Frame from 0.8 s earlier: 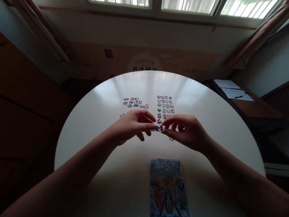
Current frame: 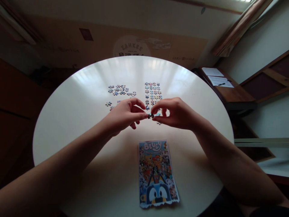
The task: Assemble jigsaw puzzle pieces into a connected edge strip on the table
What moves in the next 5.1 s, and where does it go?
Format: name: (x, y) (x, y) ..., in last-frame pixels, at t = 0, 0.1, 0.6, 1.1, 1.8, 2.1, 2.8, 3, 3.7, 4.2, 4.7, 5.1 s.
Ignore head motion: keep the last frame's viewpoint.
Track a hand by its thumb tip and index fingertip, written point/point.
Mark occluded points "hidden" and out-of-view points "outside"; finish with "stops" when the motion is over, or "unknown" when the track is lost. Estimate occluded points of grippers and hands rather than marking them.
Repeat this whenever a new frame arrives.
small jigsaw edge piece: (150, 116) (152, 116) (163, 124) (159, 125) (158, 124) (159, 124) (159, 123) (159, 123) (159, 124) (159, 124) (159, 124) (158, 127)
left hand: (151, 116)/(145, 111) (151, 116)/(147, 112) (146, 119)/(155, 121) (147, 121)/(158, 122) (147, 122)/(159, 122) (147, 123)/(159, 123) (148, 125)/(160, 129) (148, 126)/(159, 129) (148, 126)/(160, 127) stops
right hand: (154, 119)/(153, 117) (158, 120)/(155, 119) (168, 126)/(165, 127) (163, 126)/(162, 127) (163, 123)/(163, 125) (162, 123)/(163, 126) (163, 124)/(164, 126) (163, 124)/(164, 126) (163, 124)/(165, 125) (161, 124)/(165, 124) (162, 124)/(166, 124) (161, 115)/(171, 117)

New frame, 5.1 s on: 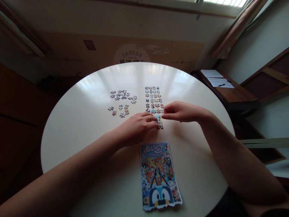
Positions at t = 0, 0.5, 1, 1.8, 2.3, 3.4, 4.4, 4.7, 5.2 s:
small jigsaw edge piece: (113, 96) (113, 96) (113, 96) (113, 96) (113, 96) (113, 96) (107, 99) (106, 98) (103, 100)
left hand: (150, 126)/(160, 129) (98, 88)/(107, 84) (99, 94)/(103, 93) (102, 107)/(106, 107) (100, 105)/(105, 106) (103, 102)/(105, 99) (104, 99)/(105, 99) (105, 99)/(105, 97) (103, 100)/(105, 101)
right hand: (161, 117)/(171, 119) (176, 88)/(177, 96) (178, 88)/(179, 95) (177, 88)/(177, 95) (177, 88)/(178, 95) (176, 88)/(178, 95) (179, 86)/(180, 94) stops

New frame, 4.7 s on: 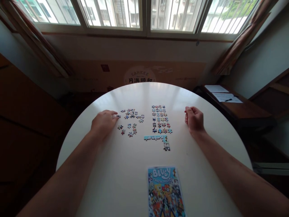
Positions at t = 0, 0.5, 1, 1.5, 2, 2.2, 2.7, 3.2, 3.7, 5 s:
small jigsaw edge piece: (118, 116) (115, 118) (115, 119) (153, 128) (157, 132) (157, 132) (157, 133) (159, 134) (159, 133) (168, 154)
left hand: (117, 117)/(117, 115) (116, 119)/(117, 118) (116, 121)/(113, 121) (154, 129)/(148, 129) (158, 132)/(153, 136) (158, 134)/(153, 137) (159, 135)/(154, 137) (161, 137)/(157, 137) (159, 135)/(156, 136) (160, 153)/(169, 152)
right hand: (186, 107)/(186, 113) (185, 107)/(186, 113) (187, 106)/(188, 113) (165, 126)/(165, 128) (160, 135)/(160, 133) (161, 135)/(160, 135) (162, 136)/(160, 136) (161, 139)/(162, 136) (161, 136)/(160, 134) (171, 154)/(172, 155)

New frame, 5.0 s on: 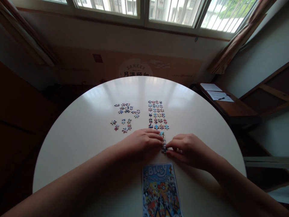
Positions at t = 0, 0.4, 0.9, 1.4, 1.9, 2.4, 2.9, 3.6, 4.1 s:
left hand: (155, 151)/(166, 149) (156, 148)/(167, 152) (159, 149)/(167, 152) (155, 150)/(168, 151) (156, 145)/(165, 147) (155, 139)/(157, 142) (149, 146)/(150, 152) (154, 152)/(157, 159) (156, 151)/(160, 158)
right hand: (168, 152)/(168, 152) (168, 151)/(167, 151) (170, 153)/(166, 153) (172, 148)/(167, 150) (173, 148)/(169, 149) (171, 152)/(175, 149) stops

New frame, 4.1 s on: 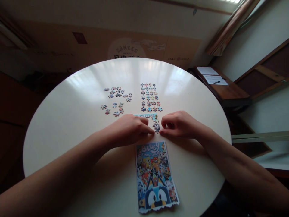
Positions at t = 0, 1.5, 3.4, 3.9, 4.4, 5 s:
left hand: (147, 132)/(151, 139) (140, 119)/(146, 123) (110, 94)/(116, 93) (101, 90)/(106, 90) (89, 86)/(93, 86) (94, 93)/(94, 96)
right hand: (161, 133)/(167, 130) (167, 115)/(166, 117) unknown

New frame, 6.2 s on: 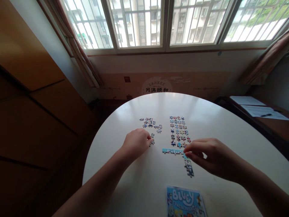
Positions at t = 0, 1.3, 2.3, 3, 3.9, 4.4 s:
small jigsaw edge piece: (152, 141) (158, 142) (158, 142) (175, 152) (180, 158) (194, 143)
left hand: (150, 140)/(150, 143) (156, 141)/(157, 143) (156, 142)/(157, 143) (174, 154)/(173, 149) (179, 158)/(175, 152) (174, 155)/(172, 155)
right hand: (187, 155)/(187, 159) (184, 159)/(182, 163) (182, 157)/(181, 161) (181, 157)/(176, 153) (184, 159)/(180, 158) (199, 146)/(195, 144)

